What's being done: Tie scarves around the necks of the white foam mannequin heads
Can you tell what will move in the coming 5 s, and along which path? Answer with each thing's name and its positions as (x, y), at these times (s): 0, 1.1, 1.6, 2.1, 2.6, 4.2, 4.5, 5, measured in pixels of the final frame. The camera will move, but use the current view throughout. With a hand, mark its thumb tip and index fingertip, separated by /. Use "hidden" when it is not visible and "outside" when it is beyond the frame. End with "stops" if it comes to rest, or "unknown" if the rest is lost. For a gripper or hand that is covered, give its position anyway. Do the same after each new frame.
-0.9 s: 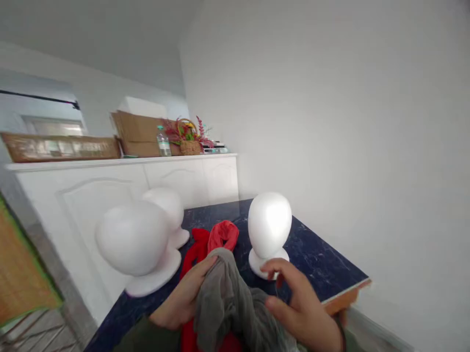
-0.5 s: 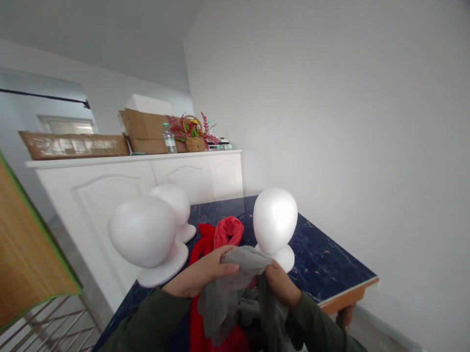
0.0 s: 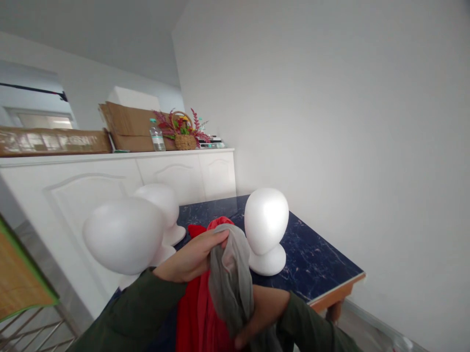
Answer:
white foam mannequin head: (266, 223) (266, 223) (266, 223) (266, 223) (266, 223) (266, 223) (266, 223) (252, 228)
gray scarf: (232, 279) (292, 257) (277, 262) (260, 268) (259, 269) (270, 273) (269, 274) (267, 278)
left hand: (229, 233)/(224, 245) (234, 228)/(232, 240) unknown
right hand: (244, 346)/(228, 315) (291, 251)/(287, 244) unknown

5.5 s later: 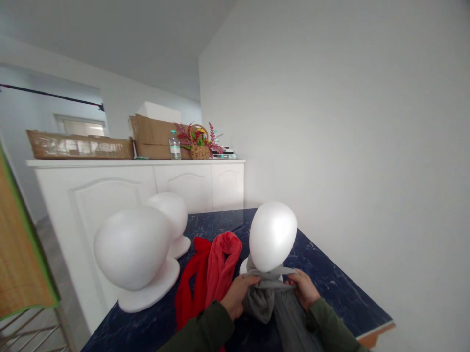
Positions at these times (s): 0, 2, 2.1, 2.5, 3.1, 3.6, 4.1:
white foam mannequin head: (272, 239) hidden (287, 205) (283, 206) stops
white foam mannequin head: (135, 251) (135, 251) (135, 251) (135, 251) (139, 246) (135, 256) (269, 269)
gray scarf: (273, 293) (285, 242) (286, 249) (290, 255) stops
left hand: (261, 280)/(264, 275) (263, 249)/(261, 243) (260, 259)/(260, 251) (187, 308)/(186, 299) (162, 283)/(136, 269) (178, 291)/(161, 276) (256, 316)/(255, 282)

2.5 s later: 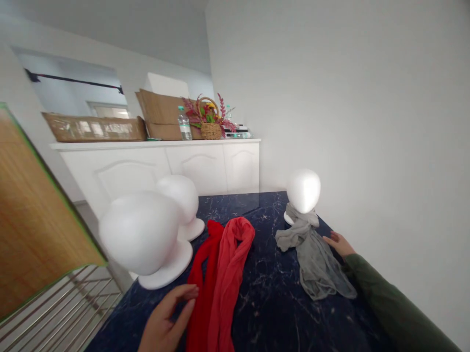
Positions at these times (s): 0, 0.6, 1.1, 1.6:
white foam mannequin head: (142, 236) (147, 231) (133, 247) (284, 274)
left hand: (192, 302)/(192, 290) (172, 267)/(148, 251) (182, 284)/(166, 264) (267, 323)/(266, 283)
right hand: (323, 236)/(328, 233) (348, 278)/(349, 275) (341, 304)/(344, 293) (280, 325)/(287, 286)

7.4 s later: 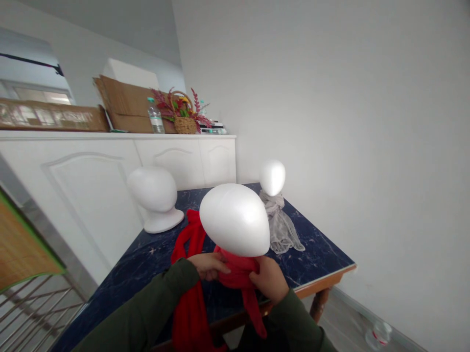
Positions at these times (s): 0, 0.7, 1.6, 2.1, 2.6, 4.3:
white foam mannequin head: (235, 222) (235, 222) (229, 216) (281, 199) (288, 191) (289, 193)
coral pink scarf: (239, 272) (235, 263) (230, 262) (276, 234) (282, 221) (283, 226)
red scarf: (189, 298) (189, 298) (189, 298) (189, 298) (189, 298) (237, 247)
right hand: (256, 272)/(251, 264) (258, 263)/(258, 262) (251, 268)/(248, 256) (291, 239)/(290, 236) (293, 229)/(296, 226) (237, 243)/(236, 251)

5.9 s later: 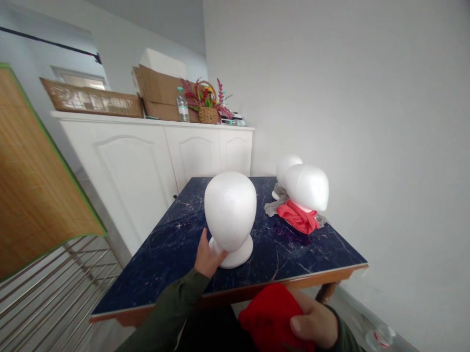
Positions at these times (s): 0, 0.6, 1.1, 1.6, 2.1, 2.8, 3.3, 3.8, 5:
white foam mannequin head: (230, 212) (226, 212) (226, 212) (226, 212) (226, 212) (226, 212) (226, 212) (226, 212) (334, 216)
red scarf: hidden (243, 293) (247, 162) (263, 246) (255, 261) (226, 270) (231, 253) (224, 257) (315, 255)
left hand: (223, 254)/(210, 233) (203, 295)/(204, 307) (157, 159)/(161, 168) (192, 208)/(185, 215) (219, 272)/(227, 276) (238, 259)/(240, 255) (198, 263)/(212, 252) (195, 258)/(197, 246) (299, 248)/(303, 232)

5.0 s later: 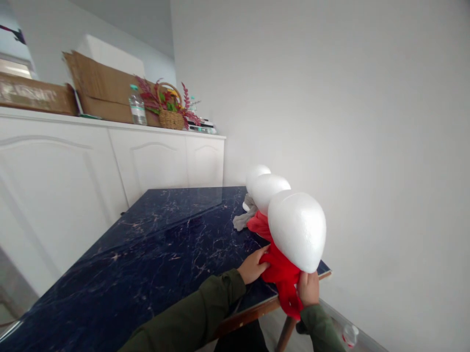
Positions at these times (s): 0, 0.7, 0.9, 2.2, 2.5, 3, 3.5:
left hand: (268, 266)/(272, 246) (219, 290)/(224, 272) (209, 295)/(215, 277) (203, 303)/(211, 287) stops
right hand: (303, 268)/(297, 268) (288, 299)/(303, 285) (285, 302)/(309, 296) (202, 290)/(191, 283) stops

